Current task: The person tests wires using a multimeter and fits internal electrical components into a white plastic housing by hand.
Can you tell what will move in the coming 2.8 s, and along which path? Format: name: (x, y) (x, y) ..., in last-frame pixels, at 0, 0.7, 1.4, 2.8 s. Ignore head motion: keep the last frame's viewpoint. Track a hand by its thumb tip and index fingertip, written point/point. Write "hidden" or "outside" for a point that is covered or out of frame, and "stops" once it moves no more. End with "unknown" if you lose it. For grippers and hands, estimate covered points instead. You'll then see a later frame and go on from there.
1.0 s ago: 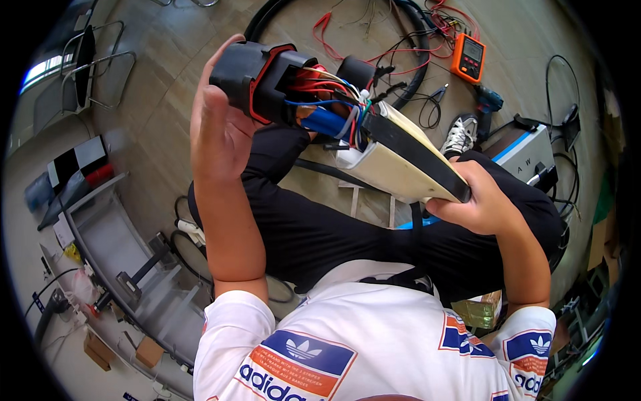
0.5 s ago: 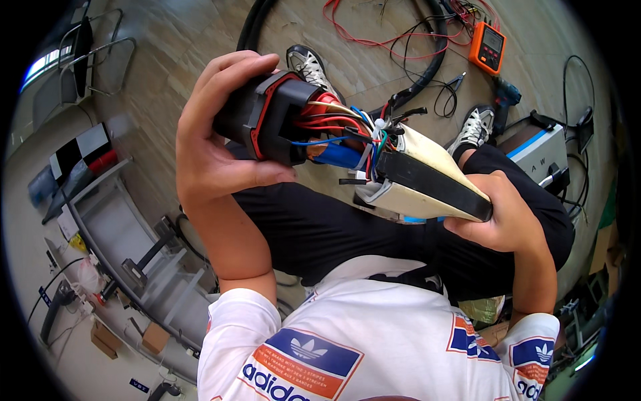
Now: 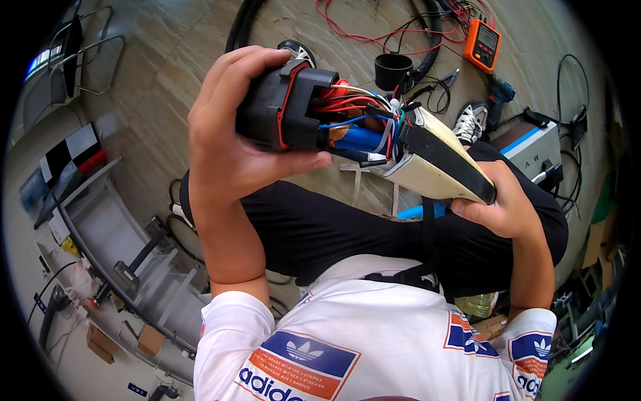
white charging gun housing with black plug head and exposed wires: (413, 148) (389, 235) (379, 233) (381, 222)
left hand: (322, 152)/(288, 56) (295, 192)/(314, 155) (323, 203)/(322, 187) (332, 201)/(360, 197)
right hand: (458, 211)/(450, 192) (453, 248)/(460, 227) (450, 248)/(455, 226) (446, 239)/(453, 223)

